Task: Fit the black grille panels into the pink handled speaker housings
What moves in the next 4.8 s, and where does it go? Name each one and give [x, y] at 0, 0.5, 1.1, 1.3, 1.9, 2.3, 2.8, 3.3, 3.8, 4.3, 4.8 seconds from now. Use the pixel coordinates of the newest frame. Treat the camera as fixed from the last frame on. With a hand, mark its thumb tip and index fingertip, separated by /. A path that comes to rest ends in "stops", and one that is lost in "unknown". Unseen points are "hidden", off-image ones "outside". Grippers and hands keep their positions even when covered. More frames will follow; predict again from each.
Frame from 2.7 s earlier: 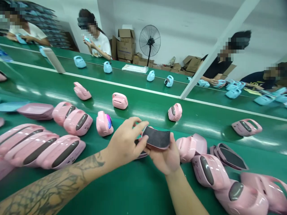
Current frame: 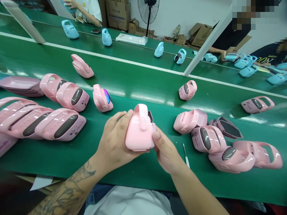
pink handled speaker housing: [139, 130] [136, 150] [134, 162] [135, 163] [137, 160] [135, 160] stops
pink grille panel with black lining: [152, 121] [149, 155] [146, 168] [146, 169] [148, 166] [147, 167] [146, 166] [146, 164] [145, 163] [145, 164] [142, 174]
left hand: [149, 149]/[134, 112] [152, 169]/[143, 127] [147, 181]/[144, 138] [148, 182]/[145, 140] [148, 172]/[143, 141] [147, 171]/[141, 141] [145, 168]/[141, 144] [146, 162]/[141, 141] [148, 159]/[141, 142] [148, 164]/[141, 142] [149, 166]/[140, 142]
right hand: [156, 131]/[144, 121] [144, 194]/[158, 134] [142, 193]/[148, 143] [142, 194]/[148, 143] [144, 184]/[146, 145] [145, 182]/[146, 147] [143, 181]/[143, 147] [140, 184]/[143, 143] [140, 185]/[143, 143] [137, 189]/[144, 145] [136, 186]/[141, 153]

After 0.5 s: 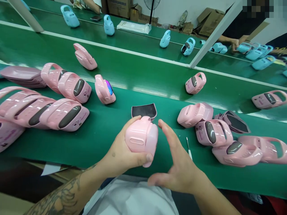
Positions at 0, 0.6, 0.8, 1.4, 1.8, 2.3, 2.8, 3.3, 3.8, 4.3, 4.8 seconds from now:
pink handled speaker housing: [139, 139] [135, 152] [136, 153] [138, 149] [136, 149] [135, 148] [136, 149] [135, 150] stops
pink grille panel with black lining: [152, 145] [149, 158] [149, 159] [151, 156] [150, 157] [148, 156] [149, 154] [148, 154] [148, 155] [144, 164] [144, 155]
left hand: [156, 159]/[146, 118] [151, 170]/[147, 130] [152, 171]/[148, 132] [151, 162]/[145, 133] [150, 160]/[144, 133] [148, 158]/[144, 135] [149, 152]/[143, 133] [151, 150]/[144, 134] [151, 154]/[143, 133] [152, 156]/[142, 134] [144, 141]/[142, 133]
right hand: [147, 182]/[162, 125] [145, 181]/[152, 134] [145, 182]/[151, 134] [147, 173]/[149, 136] [147, 171]/[149, 138] [146, 170]/[146, 138] [143, 173]/[146, 134] [143, 174]/[146, 134] [139, 178]/[146, 136] [139, 175]/[144, 143] [138, 181]/[143, 135]

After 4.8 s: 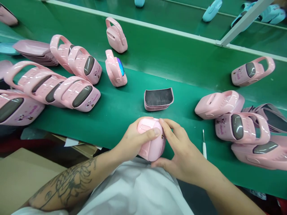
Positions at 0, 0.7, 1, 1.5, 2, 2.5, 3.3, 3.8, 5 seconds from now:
pink handled speaker housing: [150, 137] [141, 124] [152, 123] [156, 126] [159, 136] [163, 135] [164, 134] [167, 136] [175, 138]
pink grille panel with black lining: [157, 142] [149, 130] [157, 133] [152, 139] [148, 146] [149, 141] [156, 143] [159, 144] [172, 148]
left hand: [160, 128]/[155, 119] [144, 132]/[139, 105] [148, 152]/[147, 103] [154, 135]/[149, 108] [157, 150]/[156, 119] [160, 145]/[157, 116] [159, 148]/[159, 114] [161, 149]/[165, 118] [174, 157]/[176, 124]
right hand: [149, 165]/[157, 121] [155, 149]/[170, 116] [176, 130]/[154, 121] [171, 138]/[161, 122] [175, 138]/[172, 117] [175, 136]/[178, 139] [167, 147]/[170, 129] [164, 145]/[173, 136] [178, 146]/[185, 136]

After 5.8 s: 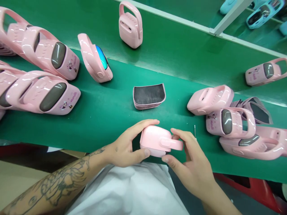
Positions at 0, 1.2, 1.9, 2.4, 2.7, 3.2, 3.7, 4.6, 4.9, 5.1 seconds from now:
pink handled speaker housing: [159, 141] [158, 146] [156, 146] [145, 136] [145, 138] [144, 147] [145, 146] [153, 136] [156, 135] [154, 143]
pink grille panel with black lining: [156, 152] [151, 156] [149, 155] [141, 153] [143, 152] [144, 159] [145, 157] [153, 148] [152, 151] [148, 161]
left hand: [151, 153]/[159, 122] [151, 160]/[159, 134] [159, 154]/[163, 134] [124, 141]/[138, 120] [135, 146]/[120, 109] [141, 160]/[149, 132] [149, 159]/[155, 132] [139, 152]/[136, 116] [114, 126]/[144, 117] [105, 128]/[146, 118]
right hand: [163, 151]/[169, 132] [155, 156]/[170, 154] [155, 157]/[164, 145] [157, 168]/[161, 122] [147, 158]/[157, 124] [146, 166]/[149, 126] [149, 160]/[151, 129] [181, 129]/[160, 121] [194, 139]/[165, 114] [196, 174]/[167, 121]

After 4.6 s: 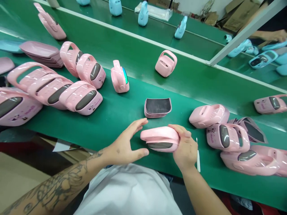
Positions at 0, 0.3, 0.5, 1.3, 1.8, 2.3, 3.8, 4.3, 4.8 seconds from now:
pink handled speaker housing: [161, 139] [165, 137] [171, 141] [215, 59] [231, 91] stops
pink handled speaker housing: [166, 64] [166, 64] [166, 64] [170, 61] [168, 56] hidden [158, 129] [156, 142] [158, 146]
pink grille panel with black lining: [161, 150] [161, 150] [160, 152] [197, 73] [210, 80] stops
pink grille panel with black lining: [158, 106] [158, 106] [158, 106] [158, 106] [158, 106] [156, 106] [175, 134] [166, 149] [167, 153]
left hand: [149, 150]/[148, 120] [136, 123]/[155, 120] [135, 121]/[159, 120] [172, 62]/[165, 56] [176, 59]/[165, 51] unknown
right hand: [185, 133]/[167, 127] [196, 142]/[171, 122] [198, 160]/[174, 124] [203, 66]/[205, 67] [189, 85]/[186, 86] [172, 104]/[174, 109] [182, 138]/[161, 121] [158, 175]/[178, 131] [159, 168]/[172, 136]

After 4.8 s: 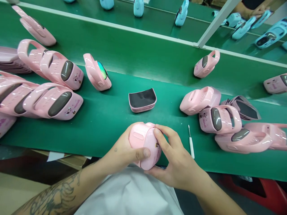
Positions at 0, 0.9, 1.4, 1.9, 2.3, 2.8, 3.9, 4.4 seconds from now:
pink handled speaker housing: [143, 143] [144, 144] [144, 144] [141, 143] [141, 144] [141, 145] [133, 130] [147, 127]
pink grille panel with black lining: [152, 149] [154, 149] [153, 149] [150, 151] [151, 153] [151, 151] [142, 134] [146, 141]
left hand: [153, 152]/[151, 128] [154, 145]/[153, 134] [152, 143]/[153, 135] [151, 147]/[149, 128] [151, 149]/[145, 126] [149, 140]/[147, 129] [134, 145]/[133, 114] [138, 141]/[135, 110]
right hand: [147, 165]/[153, 129] [150, 163]/[153, 129] [150, 163]/[151, 130] [146, 160]/[149, 133] [146, 161]/[150, 135] [145, 162]/[148, 129] [152, 151]/[159, 120] [157, 140]/[151, 120]

